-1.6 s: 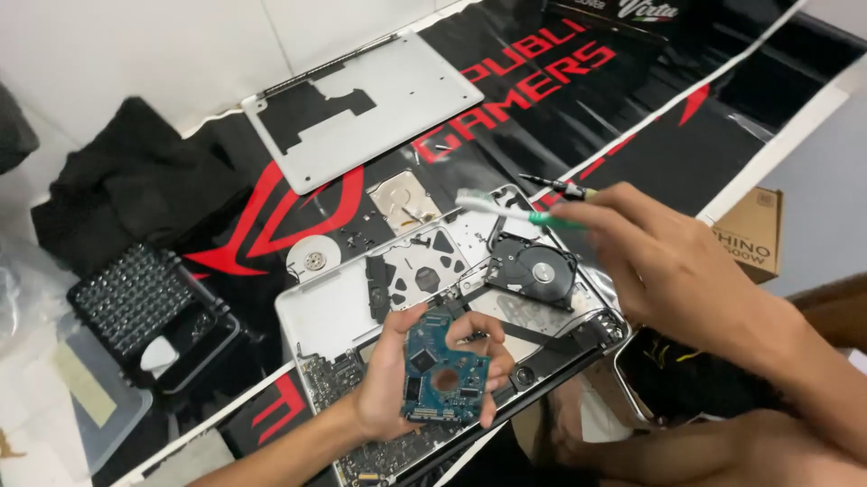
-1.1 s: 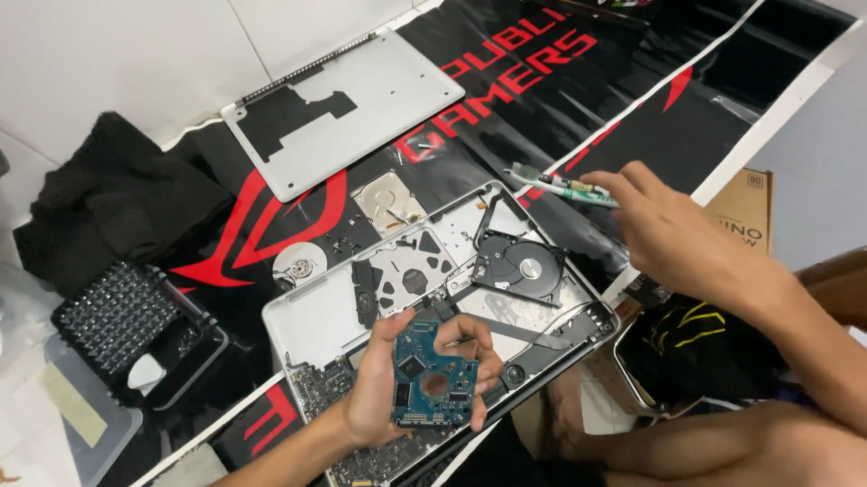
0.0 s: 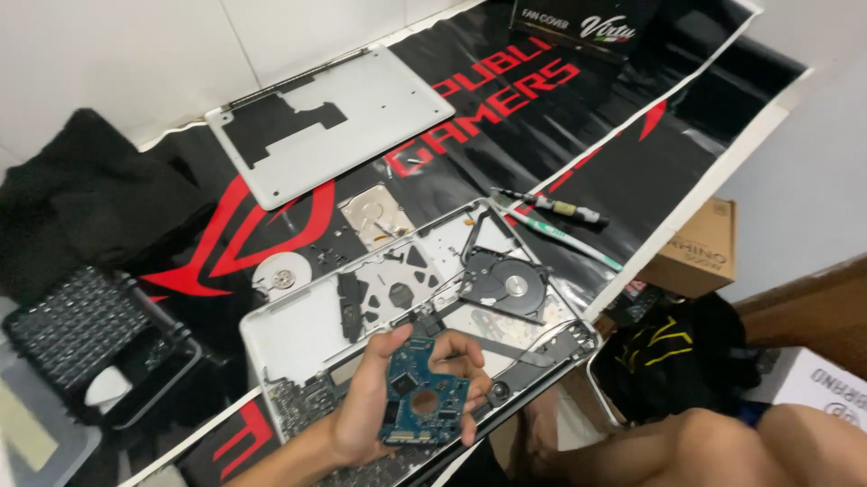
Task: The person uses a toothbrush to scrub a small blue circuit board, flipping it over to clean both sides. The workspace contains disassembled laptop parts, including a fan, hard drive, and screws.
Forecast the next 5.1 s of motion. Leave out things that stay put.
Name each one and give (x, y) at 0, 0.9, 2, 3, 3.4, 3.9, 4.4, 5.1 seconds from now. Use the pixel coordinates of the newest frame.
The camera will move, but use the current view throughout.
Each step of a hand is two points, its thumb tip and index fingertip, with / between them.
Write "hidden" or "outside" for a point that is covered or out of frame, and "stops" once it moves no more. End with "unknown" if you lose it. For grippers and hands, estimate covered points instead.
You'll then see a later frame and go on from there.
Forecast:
small blue circuit board: (423, 396) (422, 401) (416, 399) (412, 398) (407, 390) (406, 388) (405, 393) (399, 395)
green and white toothbrush: (564, 239) (564, 239) (545, 200) (537, 324) (506, 375) (508, 407) (531, 408) (535, 369)
left hand: (409, 317)/(473, 370) (414, 323)/(479, 377) (402, 316)/(473, 398) (402, 312)/(479, 386) (399, 321)/(473, 364) (393, 315)/(470, 365) (393, 325)/(469, 370) (386, 322)/(463, 365)
right hand: (514, 426)/(529, 451) (570, 207)/(562, 201) (562, 205)/(539, 199) (544, 348)/(495, 327) (500, 476)/(451, 379) (529, 465)/(456, 411) outside/(473, 427) (502, 446)/(469, 399)

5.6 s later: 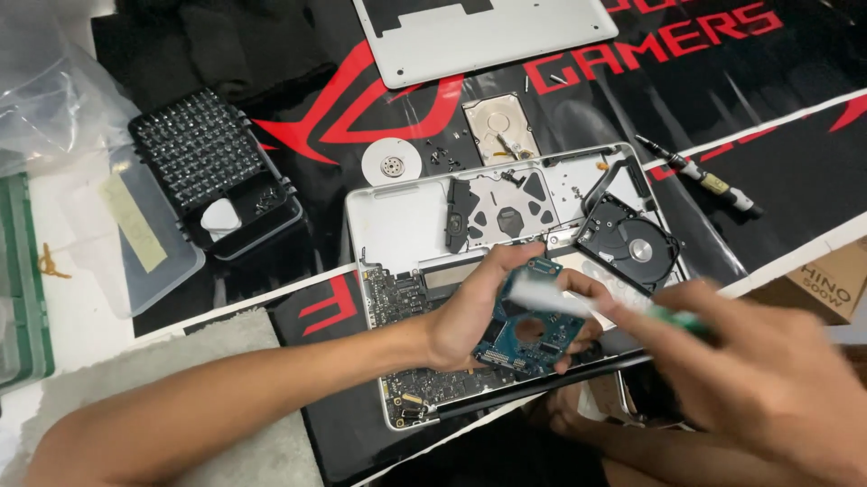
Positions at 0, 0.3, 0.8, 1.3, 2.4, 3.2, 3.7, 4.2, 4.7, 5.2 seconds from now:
green and white toothbrush: (646, 311) (601, 340) (598, 366) (685, 398) (630, 329) (653, 301) (618, 319) (616, 354) (666, 368) (646, 387)
left hand: (540, 249)/(602, 315) (541, 239)/(610, 312) (545, 243)/(608, 307) (543, 232)/(604, 303) (548, 242)/(613, 310) (544, 232)/(616, 309) (538, 234)/(609, 304) stops
right hand: (597, 410)/(599, 285) (625, 398)/(572, 331) (618, 404)/(559, 349) (684, 472)/(620, 383) (660, 362)/(607, 320) (672, 339)/(633, 293) (635, 359)/(592, 309) (586, 427)/(582, 337) (685, 412)/(632, 358) (673, 428)/(615, 374)

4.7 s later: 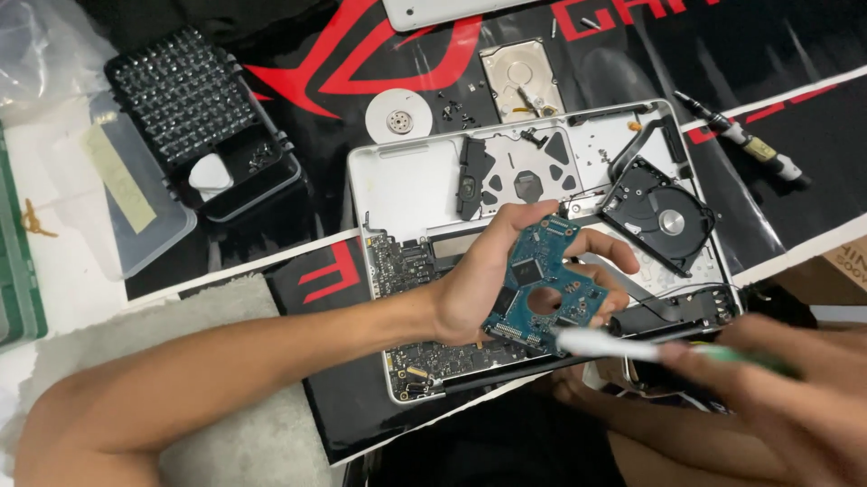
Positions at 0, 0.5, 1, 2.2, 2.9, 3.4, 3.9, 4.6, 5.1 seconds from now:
small blue circuit board: (545, 291) (542, 292) (543, 297) (579, 340) (694, 314) (610, 278) (588, 278) (585, 291) (588, 279)
green and white toothbrush: (691, 352) (666, 370) (691, 308) (712, 328) (769, 464) (709, 312) (666, 277) (695, 271) (788, 244)
left hand: (556, 203)/(627, 279) (559, 206)/(628, 280) (563, 211)/(634, 290) (622, 261)/(671, 314) (611, 201)/(749, 227) (579, 180)/(691, 265) (573, 191)/(666, 265) (585, 217)/(665, 293) (575, 203)/(666, 282)
right hand: (708, 399)/(654, 340) (691, 413)/(633, 355) (626, 359)/(559, 395) (655, 361)/(639, 281) (736, 378)/(736, 375) (735, 338)/(701, 270) (741, 298)/(636, 266) (769, 260)/(682, 242) (817, 293)/(795, 213)

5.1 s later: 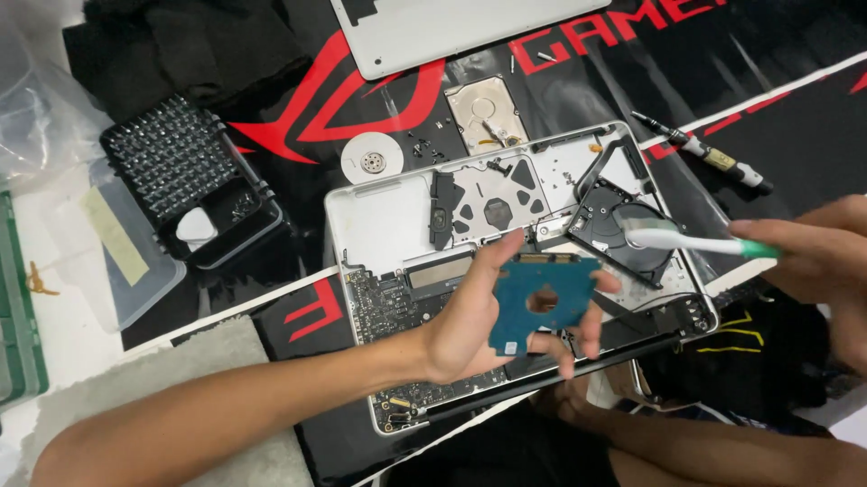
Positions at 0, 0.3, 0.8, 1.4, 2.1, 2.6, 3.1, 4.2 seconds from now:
small blue circuit board: (543, 299) (540, 299) (535, 295) (533, 289) (546, 304) (547, 316) (549, 324) (619, 354)
green and white toothbrush: (745, 248) (671, 285) (614, 319) (618, 325) (646, 313) (670, 290) (684, 284) (742, 382)
left hand: (522, 229)/(617, 296) (516, 223)/(616, 273) (515, 219)/(598, 278) (513, 216)/(594, 273) (534, 235)/(617, 293) (522, 231)/(627, 318) (527, 240)/(635, 328) (626, 374)/(629, 277)
right hand: (779, 293)/(748, 218) (738, 293)/(655, 271) (592, 393)/(527, 393) (561, 410)/(576, 320) (629, 423)/(615, 309) (715, 316)/(662, 267) (724, 326)/(671, 262) (741, 369)/(661, 349)

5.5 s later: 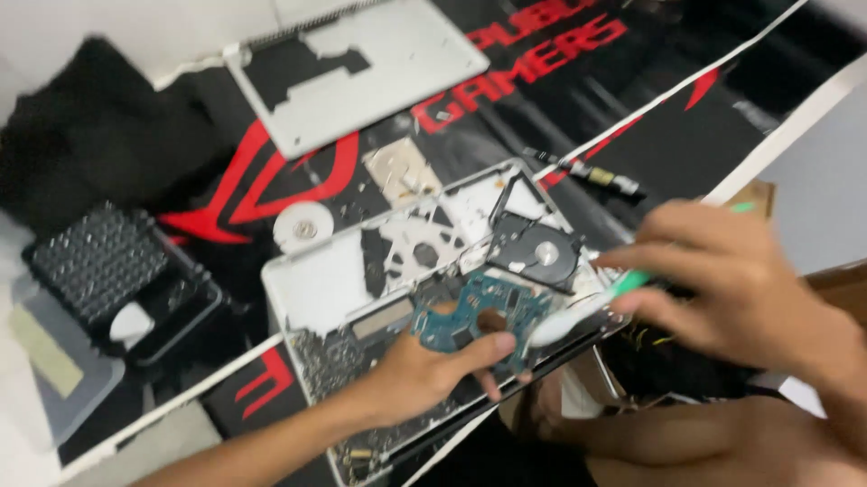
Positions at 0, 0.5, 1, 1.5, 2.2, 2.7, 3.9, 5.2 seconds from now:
small blue circuit board: (488, 314) (486, 310) (487, 312) (491, 320) (492, 325) (507, 364) (488, 344) (476, 340)
green and white toothbrush: (630, 281) (627, 285) (619, 282) (624, 274) (596, 276) (560, 323) (559, 352) (547, 292)
left hand: (511, 343)/(509, 358) (509, 332)/(519, 342) (510, 336)/(524, 335) (513, 341)/(514, 345) (515, 343)/(519, 353) (530, 386)/(518, 390) (429, 272)/(571, 350) (446, 271)/(538, 337)
right hand: (617, 312)/(605, 260) (606, 308)/(606, 270) (598, 302)/(601, 262) (589, 298)/(608, 263) (562, 298)/(577, 263) (555, 349)/(526, 298) (547, 356)/(522, 350) (560, 291)/(519, 287)

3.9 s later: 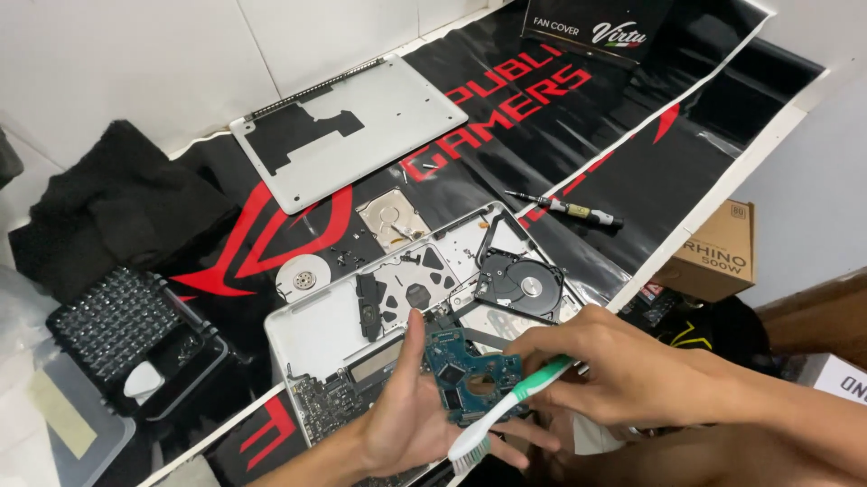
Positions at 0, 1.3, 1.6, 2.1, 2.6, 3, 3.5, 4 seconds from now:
green and white toothbrush: (539, 380) (527, 323) (529, 342) (525, 334) (534, 339) (574, 333) stops
left hand: (413, 312)/(554, 378) (431, 310)/(522, 368) (431, 312)/(515, 373) (431, 314)/(511, 370) (431, 316)/(511, 376) (427, 314)/(524, 371) (436, 322)/(527, 351) (429, 323)/(525, 347)
right hand: (529, 385)/(505, 381) (540, 322)/(500, 320) (564, 319)/(499, 342) (566, 315)/(493, 344) (577, 321)/(505, 353) (595, 313)/(540, 350) (586, 321)/(530, 347) (591, 318)/(539, 345)

